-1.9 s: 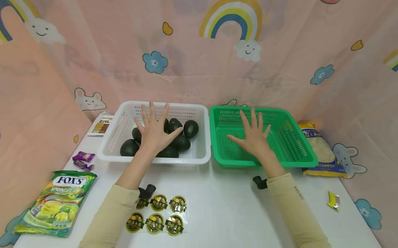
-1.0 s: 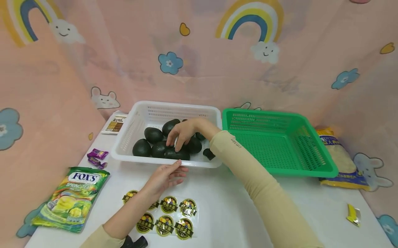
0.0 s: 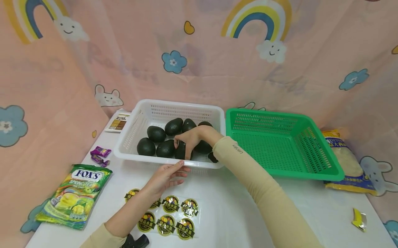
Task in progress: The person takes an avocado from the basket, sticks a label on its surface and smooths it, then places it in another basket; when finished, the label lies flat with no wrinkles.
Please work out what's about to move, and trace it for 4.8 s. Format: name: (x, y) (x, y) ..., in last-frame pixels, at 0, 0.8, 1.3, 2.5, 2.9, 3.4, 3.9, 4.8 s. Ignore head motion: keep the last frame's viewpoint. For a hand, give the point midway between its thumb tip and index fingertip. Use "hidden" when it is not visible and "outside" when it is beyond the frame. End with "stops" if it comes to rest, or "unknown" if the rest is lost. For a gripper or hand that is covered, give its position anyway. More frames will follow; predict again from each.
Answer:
dark green avocado: (182, 149) (188, 143) (224, 151) (239, 200) (240, 200) (236, 199) (245, 200) (245, 200)
round black and gold label: (190, 207) (190, 207) (190, 207) (190, 207) (190, 207) (194, 210) (203, 208) (231, 194)
round black and gold label: (171, 204) (171, 204) (171, 204) (171, 204) (171, 204) (176, 204) (184, 206) (180, 202)
clear sticker sheet: (161, 214) (161, 214) (161, 214) (161, 214) (161, 214) (164, 214) (172, 212) (169, 211)
left hand: (188, 166) (188, 167) (189, 166) (188, 166) (191, 174) (189, 207) (197, 198) (225, 194)
right hand: (181, 155) (186, 145) (219, 153) (232, 200) (231, 196) (217, 198) (207, 204) (238, 191)

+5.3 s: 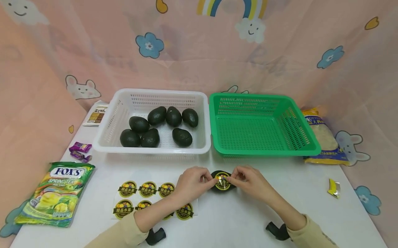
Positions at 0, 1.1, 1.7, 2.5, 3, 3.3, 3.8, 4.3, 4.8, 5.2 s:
dark green avocado: (222, 182) (222, 180) (217, 187) (235, 146) (230, 145) stops
dark green avocado: (150, 138) (150, 138) (150, 138) (150, 138) (150, 138) (150, 138) (150, 138) (149, 141) (153, 134) (190, 135)
round black and gold label: (222, 181) (221, 179) (214, 184) (238, 144) (232, 142) stops
left hand: (215, 184) (219, 180) (217, 184) (234, 139) (184, 165) (172, 157) stops
right hand: (231, 181) (230, 179) (238, 159) (237, 158) (232, 164) (202, 161) (163, 128) (149, 141) (155, 137) (188, 138)

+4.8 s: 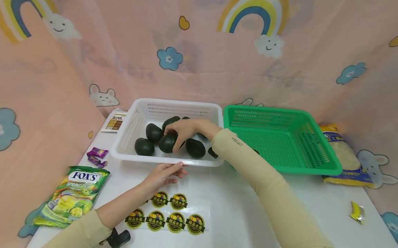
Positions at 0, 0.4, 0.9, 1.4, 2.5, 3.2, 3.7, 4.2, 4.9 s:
dark green avocado: (169, 142) (208, 145) (241, 198) (239, 199) (246, 199) stops
round black and gold label: (178, 201) (178, 201) (178, 201) (178, 201) (187, 205) (188, 205) (214, 195) (237, 194) (240, 197)
round black and gold label: (160, 199) (160, 199) (160, 199) (160, 199) (167, 204) (167, 204) (167, 202) stops
clear sticker sheet: (168, 211) (168, 211) (168, 211) (168, 211) (175, 214) (178, 216) (176, 212) stops
left hand: (185, 167) (186, 166) (186, 166) (186, 166) (183, 203) (183, 198) (204, 194) (230, 195) (237, 197)
right hand: (170, 145) (204, 148) (235, 199) (233, 199) (204, 202) (193, 205) (219, 191) (246, 194) (245, 197)

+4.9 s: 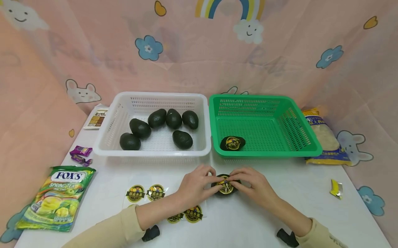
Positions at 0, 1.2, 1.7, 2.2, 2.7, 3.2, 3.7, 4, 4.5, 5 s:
dark green avocado: (225, 185) (221, 186) (220, 159) (231, 128) (252, 131) stops
round black and gold label: (226, 185) (219, 185) (217, 157) (229, 123) (253, 128) stops
left hand: (223, 185) (222, 188) (219, 161) (230, 128) (208, 168) (166, 159) stops
right hand: (231, 184) (229, 179) (238, 158) (238, 159) (237, 160) (222, 172) (169, 130) (174, 134) (176, 145) (188, 137)

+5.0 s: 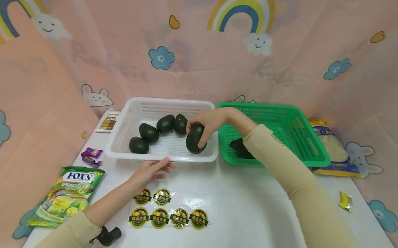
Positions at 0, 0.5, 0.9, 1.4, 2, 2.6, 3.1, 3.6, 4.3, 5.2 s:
dark green avocado: (196, 138) (243, 176) (236, 188) stops
round black and gold label: (162, 197) (162, 197) (162, 197) (162, 197) (162, 197) (163, 198) (171, 199) (190, 190) (233, 189) (235, 187)
clear sticker sheet: (170, 208) (170, 208) (170, 208) (170, 208) (170, 208) (171, 209) (178, 212) (181, 206) stops
left hand: (172, 162) (171, 162) (172, 163) (172, 162) (158, 194) (160, 200) (167, 194) (173, 188) (227, 188) (235, 189)
right hand: (196, 141) (238, 178) (233, 190) (231, 191) (228, 192) (192, 198) (176, 196) (195, 187) (243, 189) (240, 190)

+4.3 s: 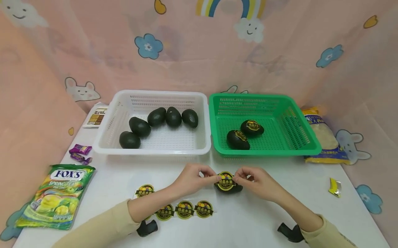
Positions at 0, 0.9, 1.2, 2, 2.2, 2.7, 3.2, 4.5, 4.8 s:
dark green avocado: (229, 185) (230, 183) (229, 183) (222, 154) (230, 134) (243, 132) stops
dark green avocado: (173, 117) (173, 117) (173, 117) (173, 117) (173, 117) (173, 117) (173, 117) (177, 145) (178, 132)
round black and gold label: (226, 181) (228, 179) (227, 179) (219, 151) (228, 132) hidden hidden hidden hidden
left hand: (220, 181) (227, 181) (226, 181) (223, 156) (231, 136) (216, 158) (170, 157) stops
right hand: (235, 181) (232, 182) (234, 180) (239, 157) (236, 157) (236, 158) (188, 140) (169, 148) (170, 137)

